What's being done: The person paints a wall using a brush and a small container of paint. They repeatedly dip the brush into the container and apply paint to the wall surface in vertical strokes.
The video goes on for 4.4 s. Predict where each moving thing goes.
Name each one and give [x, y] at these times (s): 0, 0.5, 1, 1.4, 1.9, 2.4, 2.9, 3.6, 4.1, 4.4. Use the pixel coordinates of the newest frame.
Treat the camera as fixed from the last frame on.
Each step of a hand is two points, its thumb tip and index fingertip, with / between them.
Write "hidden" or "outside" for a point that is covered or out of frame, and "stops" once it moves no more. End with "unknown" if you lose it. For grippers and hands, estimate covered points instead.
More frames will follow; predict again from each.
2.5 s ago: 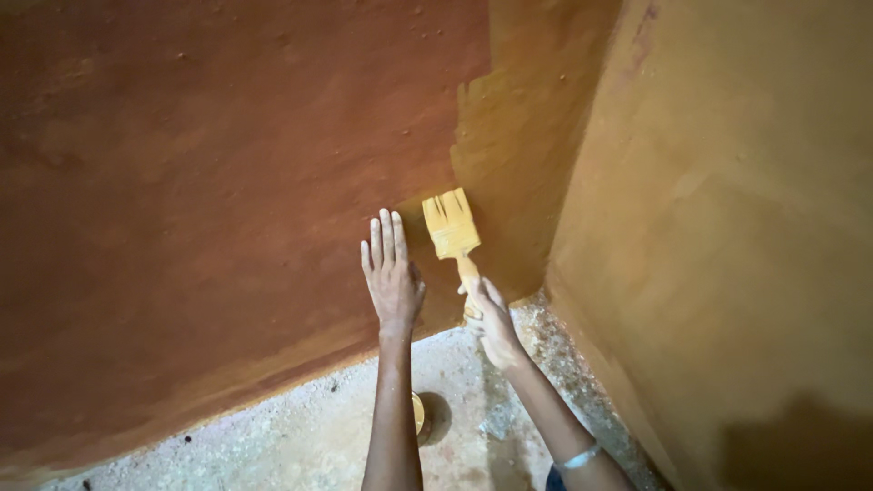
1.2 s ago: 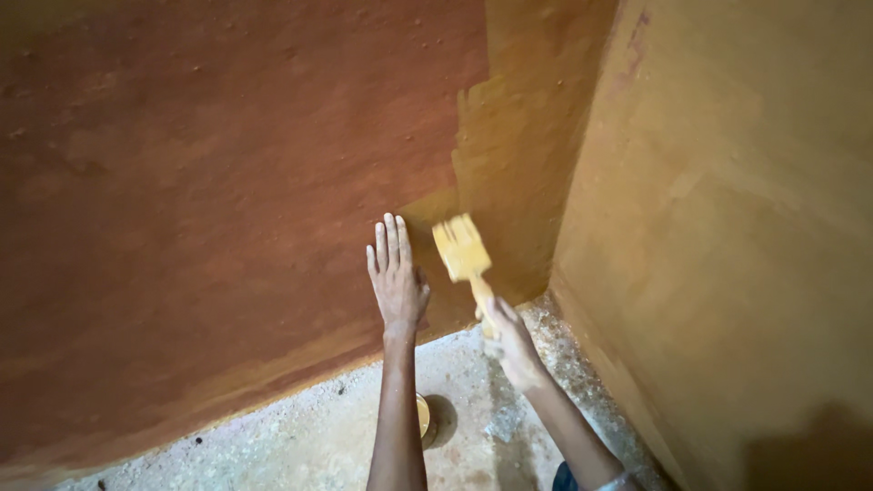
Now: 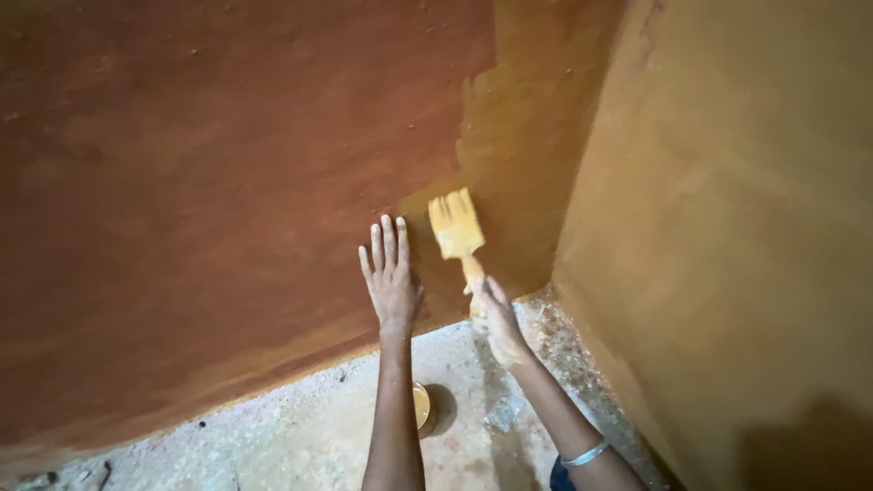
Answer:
wide yellow paintbrush: [461, 239] [453, 256] [449, 291] [474, 224] [480, 291] [460, 271] [455, 219] [451, 226] [458, 292] [457, 227]
left hand: [406, 275]/[398, 218] [403, 276]/[403, 222] [403, 279]/[400, 223] [413, 272]/[409, 221] [415, 275]/[409, 218] [404, 277]/[400, 221] [399, 280]/[405, 230] [399, 286]/[406, 235] stops
right hand: [482, 283]/[473, 293] [466, 280]/[460, 293] [459, 320]/[457, 325] [498, 271]/[486, 284] [485, 311]/[479, 315] [477, 302]/[470, 308] [479, 273]/[469, 285] [477, 278]/[467, 288] [466, 310]/[461, 318] [480, 277]/[470, 283]

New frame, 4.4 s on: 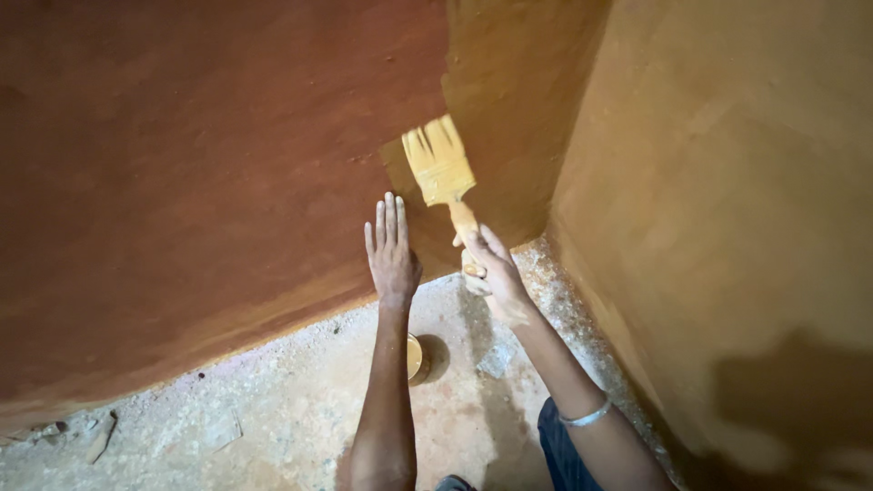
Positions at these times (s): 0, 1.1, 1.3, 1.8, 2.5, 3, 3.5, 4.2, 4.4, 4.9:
wide yellow paintbrush: [447, 184] [470, 254] [457, 177] [456, 249] [456, 253] [460, 237] [463, 153] [447, 169] [441, 215] [444, 178]
left hand: [399, 250]/[397, 199] [406, 248]/[399, 195] [403, 250]/[394, 198] [408, 256]/[400, 198] [404, 257]/[401, 200] [407, 248]/[402, 194] [409, 244]/[399, 190] [401, 237]/[389, 183] [390, 229]/[380, 173] [386, 226]/[376, 170]
right hand: [474, 239]/[463, 246] [480, 274]/[474, 283] [490, 231]/[477, 243] [464, 265]/[460, 280] [465, 271]/[460, 279] [477, 267]/[467, 270] [496, 213]/[480, 224] [480, 229]/[464, 241] [464, 252]/[455, 256] [474, 241]/[462, 252]

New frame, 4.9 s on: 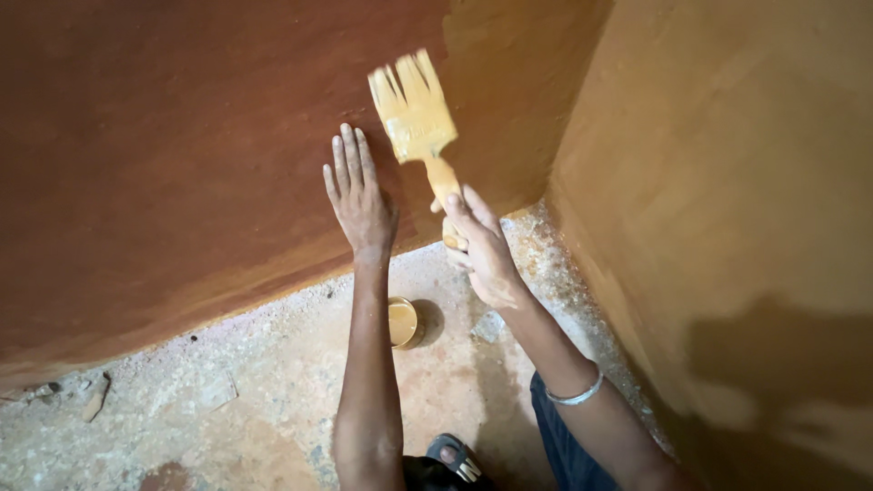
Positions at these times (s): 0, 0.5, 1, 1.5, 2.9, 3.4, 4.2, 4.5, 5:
wide yellow paintbrush: [423, 136] [448, 229] [445, 182] [424, 133] [437, 126] [449, 214] [440, 195] [442, 143] [456, 160]
left hand: [368, 191]/[355, 131] [366, 190]/[361, 128] [376, 192]/[368, 128] [372, 189]/[359, 130] [387, 207]/[388, 152] [378, 196]/[369, 131] [382, 210]/[376, 151] [388, 216]/[388, 160] [390, 216]/[399, 163]
right hand: [455, 203]/[443, 215] [454, 247]/[446, 253] [463, 218]/[457, 227] [458, 199]/[446, 211] [476, 193]/[459, 195] [461, 233]/[455, 240] [457, 218]/[451, 234] [468, 203]/[455, 212] [480, 202]/[470, 207]

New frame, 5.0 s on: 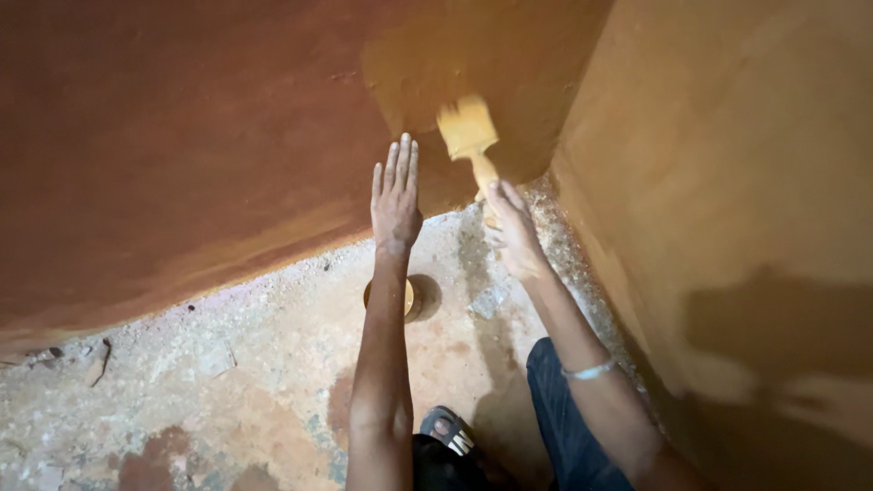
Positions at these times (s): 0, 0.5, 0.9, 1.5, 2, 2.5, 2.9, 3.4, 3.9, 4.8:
wide yellow paintbrush: [473, 145] [470, 208] [489, 169] [406, 297] [397, 311] [396, 304] [421, 314] [428, 315] [433, 316] [444, 314]
left hand: [399, 198]/[411, 144] [392, 200]/[401, 146] [388, 218]/[406, 179] [370, 315]/[365, 304] [380, 318]/[379, 311] [376, 316]/[367, 309] stops
right hand: [496, 190]/[484, 194] [480, 220]/[474, 228] [523, 223]/[509, 220] [444, 310]/[431, 290] [403, 314]/[409, 315] [413, 304]/[395, 293] [461, 327]/[432, 313] [457, 322]/[462, 305] [478, 318]/[445, 312] [473, 303]/[472, 302]

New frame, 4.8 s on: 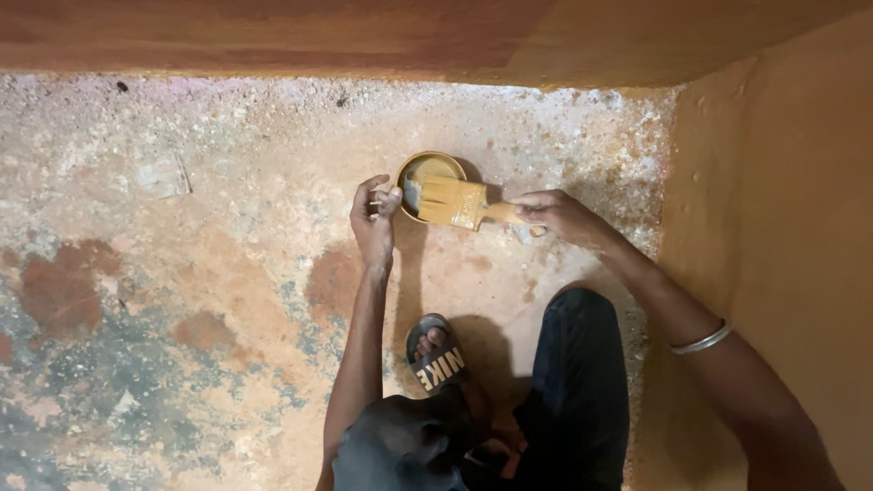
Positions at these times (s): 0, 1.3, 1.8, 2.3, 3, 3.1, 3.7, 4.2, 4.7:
wide yellow paintbrush: [475, 209] [472, 219] [477, 229] [478, 221] [469, 220] [475, 222] [480, 236] [508, 166] [506, 103]
small round paint container: [431, 187] [431, 190] [430, 190] [431, 189] [429, 191] [430, 192] [433, 190] [402, 200] [409, 181]
left hand: [398, 192]/[389, 180] [396, 195]/[393, 193] [395, 195]/[392, 193] [396, 195]/[393, 193] [395, 196]/[392, 194] [395, 198]/[392, 194] [399, 193]/[395, 194] [370, 200]/[362, 201] [405, 82]/[399, 66]
right hand: [518, 212]/[510, 206] [510, 246]/[514, 225] [527, 247]/[522, 236] [518, 250]/[523, 227] [522, 256]/[511, 245] [529, 263]/[519, 249] [533, 275]/[506, 249] [521, 210]/[530, 185] [503, 147]/[518, 125]

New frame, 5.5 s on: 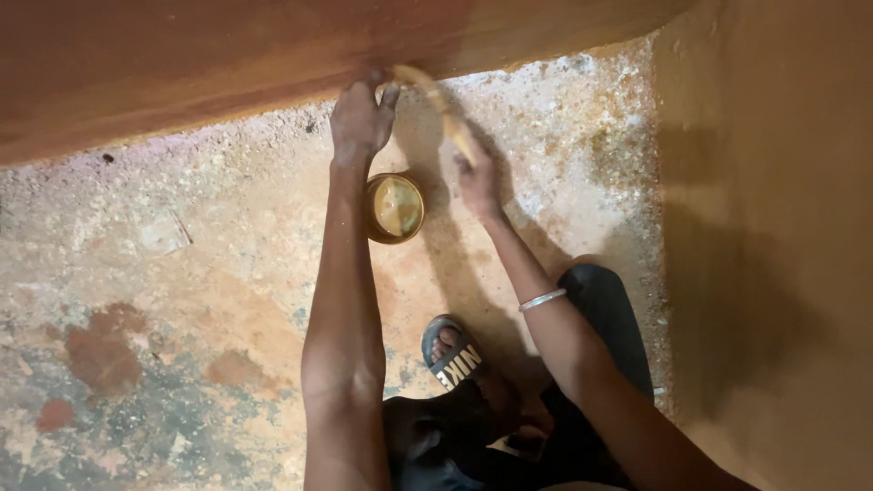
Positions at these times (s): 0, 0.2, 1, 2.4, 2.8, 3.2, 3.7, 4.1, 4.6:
wide yellow paintbrush: [442, 108] [510, 107] [501, 112] [420, 141] [537, 110] [411, 128] [478, 125] [480, 111] [421, 137]
left hand: [395, 90]/[384, 77] [391, 103]/[383, 77] [370, 110]/[374, 77] [380, 93]/[379, 87] [368, 88]/[372, 79] [369, 89]/[370, 85] [371, 82]/[374, 77] [379, 93]/[383, 82] [387, 87]/[389, 81]
right hand: [460, 159]/[461, 132] [497, 157]/[514, 133] [494, 159]/[510, 131] [442, 181]/[437, 145] [516, 152]/[536, 129] [435, 167]/[437, 134] [472, 168]/[491, 137] [478, 165]/[495, 134] [456, 184]/[451, 147]

